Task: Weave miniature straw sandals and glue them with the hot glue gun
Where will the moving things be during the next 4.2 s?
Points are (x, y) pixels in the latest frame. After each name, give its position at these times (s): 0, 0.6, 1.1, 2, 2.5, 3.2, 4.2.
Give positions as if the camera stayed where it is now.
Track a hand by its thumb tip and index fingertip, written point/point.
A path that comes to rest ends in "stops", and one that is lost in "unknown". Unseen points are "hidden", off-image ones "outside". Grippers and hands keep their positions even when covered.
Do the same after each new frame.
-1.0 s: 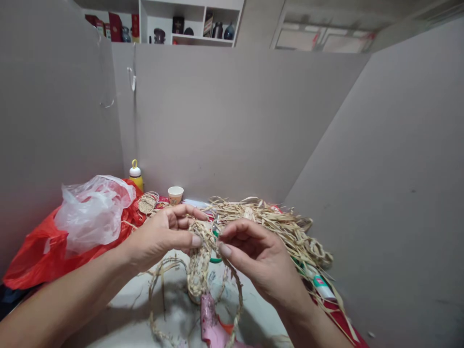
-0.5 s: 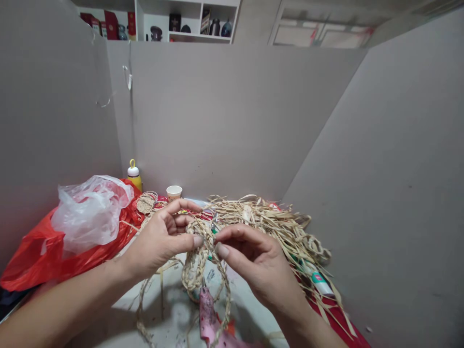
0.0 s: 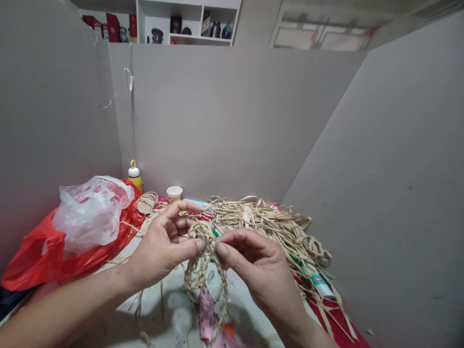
braided straw sandal sole with trailing braid: (199, 255) (198, 254) (199, 256) (199, 252) (199, 250) (201, 250) (198, 242)
left hand: (207, 242)/(201, 214) (206, 240)/(198, 213) (207, 244)/(203, 215) (208, 238)/(200, 213) (205, 235)/(194, 212) (204, 234)/(191, 215) (200, 228)/(186, 212)
right hand: (216, 245)/(218, 252) (214, 248)/(215, 250) (215, 248)/(218, 251) (214, 247)/(217, 251) (215, 247)/(217, 253) (212, 249)/(216, 258) (206, 254)/(206, 252)

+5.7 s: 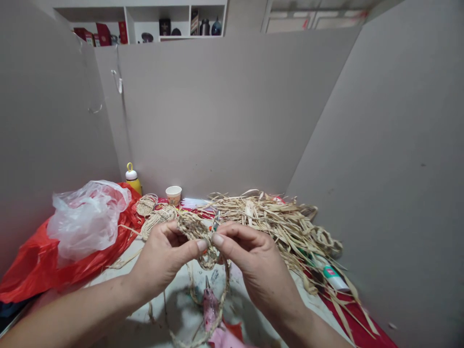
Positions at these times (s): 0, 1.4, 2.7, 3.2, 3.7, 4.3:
braided straw sandal sole with trailing braid: (199, 238) (193, 225) (179, 206) (181, 209) (198, 224) (209, 241)
pink hot glue gun: (216, 325) (216, 325) hidden hidden hidden (268, 298)
left hand: (210, 243)/(206, 244) (200, 228)/(197, 230) (190, 218)/(187, 217) (191, 217)/(186, 220) (205, 234)/(200, 234) (216, 249)/(212, 249)
right hand: (212, 236)/(215, 249) (207, 236)/(208, 234) unknown

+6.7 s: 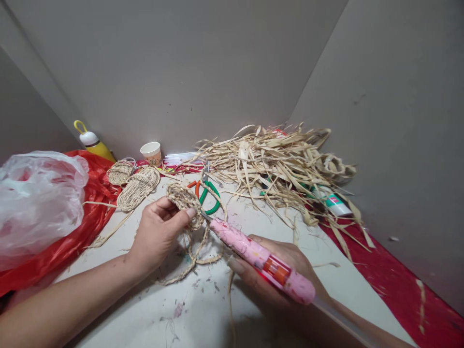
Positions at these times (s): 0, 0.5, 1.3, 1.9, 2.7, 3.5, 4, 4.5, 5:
braided straw sandal sole with trailing braid: (186, 204) (153, 181) (99, 212) (126, 215) (134, 216) (103, 175) (155, 148) hidden hidden
pink hot glue gun: (262, 261) (207, 289) (199, 296) (190, 304) stops
left hand: (196, 210)/(190, 214) (163, 184)/(156, 191) unknown
right hand: (230, 255)/(243, 273) (215, 300)/(220, 293) (134, 215)/(154, 219) (141, 225)/(160, 227) (158, 213)/(171, 227) (173, 182)/(172, 181) (160, 188)/(173, 199) unknown

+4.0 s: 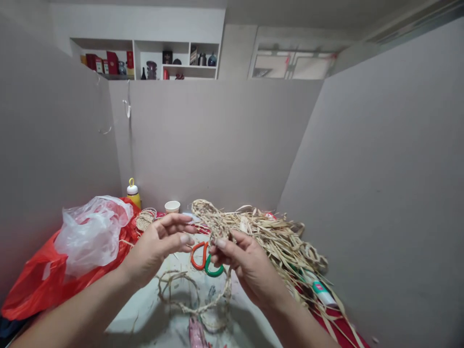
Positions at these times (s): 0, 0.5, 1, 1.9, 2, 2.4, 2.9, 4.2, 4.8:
braided straw sandal sole with trailing braid: (212, 222) (257, 209) (220, 236) (205, 260) (205, 262) (209, 250) (205, 257) (208, 276) (204, 261)
left hand: (190, 234)/(188, 225) (181, 219)/(171, 246) (208, 236)/(214, 236) (206, 250)/(215, 251) (207, 251)/(214, 259) (212, 261)/(207, 250) (213, 271)/(205, 265) (213, 265)/(205, 283) (202, 255)/(198, 271)
right hand: (216, 240)/(215, 247) (260, 232)/(253, 244) (240, 252)/(225, 229) (213, 254)/(212, 247) (212, 254)/(211, 247) (213, 247)/(216, 249) (207, 251)/(211, 259) (206, 249)/(203, 259) (254, 219)/(240, 219)

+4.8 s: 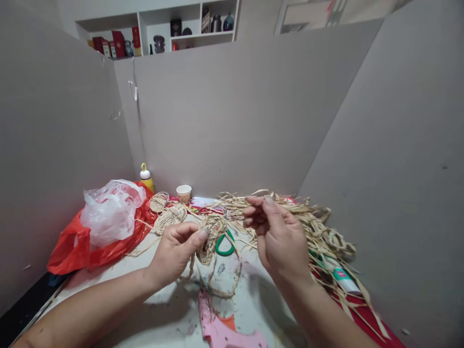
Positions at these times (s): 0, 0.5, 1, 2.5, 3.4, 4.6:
braided straw sandal sole with trailing braid: (210, 238) (213, 230) (218, 231) (212, 252) (209, 274) (213, 279)
right hand: (265, 197)/(250, 198) (216, 228)/(217, 229) (222, 223)/(220, 224) (212, 253)/(206, 236) (208, 252)/(209, 266) (206, 257)/(212, 272)

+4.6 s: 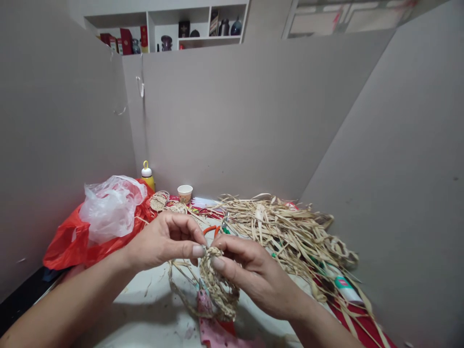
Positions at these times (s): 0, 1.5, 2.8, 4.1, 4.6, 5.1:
braided straw sandal sole with trailing braid: (218, 281) (221, 257) (212, 261) (220, 263) (203, 230) (214, 222)
left hand: (205, 252)/(203, 248) (209, 236)/(202, 235) (210, 244)/(205, 225) (206, 242)/(215, 237) (195, 211)/(194, 216) (222, 223)/(218, 227)
right hand: (212, 258)/(217, 274) (228, 243)/(215, 232) (211, 250)/(215, 257) (211, 246)/(202, 253) (211, 237)/(208, 238) (226, 228)/(220, 233)

